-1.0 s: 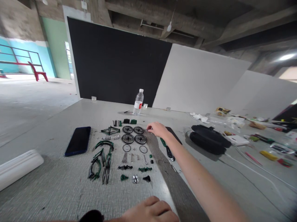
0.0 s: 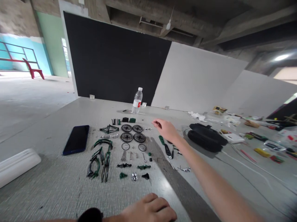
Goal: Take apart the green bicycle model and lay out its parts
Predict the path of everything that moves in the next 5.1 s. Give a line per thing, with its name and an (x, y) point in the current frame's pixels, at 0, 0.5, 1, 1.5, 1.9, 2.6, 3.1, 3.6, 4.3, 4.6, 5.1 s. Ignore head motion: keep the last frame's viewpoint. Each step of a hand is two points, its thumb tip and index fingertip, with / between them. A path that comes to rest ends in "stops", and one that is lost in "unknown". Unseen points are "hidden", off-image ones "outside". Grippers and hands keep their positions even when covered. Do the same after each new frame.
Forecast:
right hand: (154, 123)/(151, 125) (156, 148)/(157, 151) (155, 146)/(151, 142) (146, 136)/(146, 133) (146, 134)/(146, 131) (145, 134)/(145, 128) (146, 138)/(146, 133) (144, 137)/(144, 131) (165, 136)/(163, 138) (172, 151)/(173, 151) (178, 167)/(180, 166)

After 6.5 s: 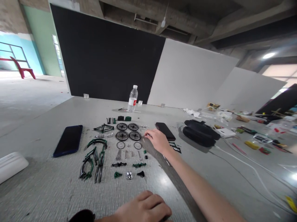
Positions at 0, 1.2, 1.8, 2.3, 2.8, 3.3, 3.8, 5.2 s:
thin silver rod: (167, 161) (167, 161) (167, 161) (167, 161) (167, 161) (170, 151) (163, 148) (147, 137)
right hand: (146, 135)/(144, 136) (151, 136)/(143, 132) (155, 139)/(144, 131) (156, 137)/(146, 130) (165, 155)/(164, 153) (170, 158)/(169, 154) (162, 151)/(163, 152) (147, 144)/(144, 137)

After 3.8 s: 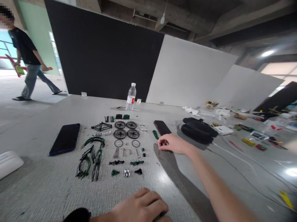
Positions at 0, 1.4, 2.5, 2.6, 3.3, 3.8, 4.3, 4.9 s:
thin silver rod: (161, 146) (145, 135) stops
right hand: (160, 148)/(161, 150) (145, 142)/(143, 135) (151, 134)/(148, 131) (161, 129)/(158, 130) (171, 142)/(172, 143) (159, 136)/(156, 132) (156, 138)/(155, 139) (160, 141)/(156, 140)

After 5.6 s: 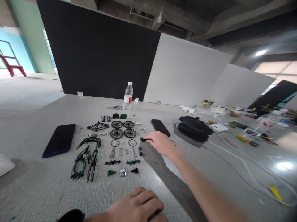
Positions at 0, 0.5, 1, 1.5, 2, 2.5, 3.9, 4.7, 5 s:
black chain guard: (157, 141) (157, 141) (156, 145) (147, 144) stops
right hand: (148, 139)/(142, 139) (162, 139)/(158, 139) (158, 145)/(157, 145) (152, 138)/(150, 139) (147, 144)/(145, 143) (145, 144)/(141, 140) (151, 138)/(150, 140) (170, 141)/(170, 140) (170, 140)/(171, 142)

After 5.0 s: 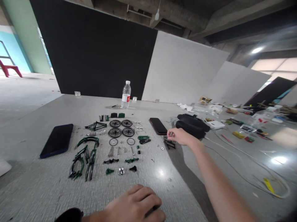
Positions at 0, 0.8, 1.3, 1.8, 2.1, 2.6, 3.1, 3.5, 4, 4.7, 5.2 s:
pair of short green rods: (168, 144) (168, 144) (167, 144) (151, 151) (149, 151) (146, 150) stops
pair of short black rods: (172, 144) (172, 144) (172, 144) hidden hidden hidden (170, 144) (165, 139) (154, 150) (152, 148) (152, 148)
small silver ring: (162, 148) (162, 148) (162, 148) (162, 148) (162, 148) (162, 148) (162, 148) (162, 148) hidden hidden (156, 141)
right hand: (168, 138)/(169, 139) (167, 136)/(168, 138) (168, 133)/(168, 137) (152, 148)/(154, 146) (150, 151)/(151, 147) (153, 141)/(155, 140) (172, 147)/(173, 144) (164, 144)/(164, 139) (154, 149)/(156, 146) (155, 146)/(156, 144) (155, 142)/(157, 141)

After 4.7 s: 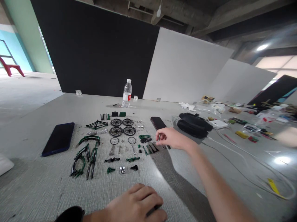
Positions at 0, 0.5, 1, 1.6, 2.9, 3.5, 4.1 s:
small silver ring: hidden (158, 140) (105, 140) hidden hidden hidden hidden
right hand: (156, 146)/(158, 143) (157, 141)/(159, 141) (106, 139)/(105, 141) (159, 127)/(158, 129) (106, 141)/(105, 144) (115, 138)/(104, 140) (113, 141)/(104, 145)

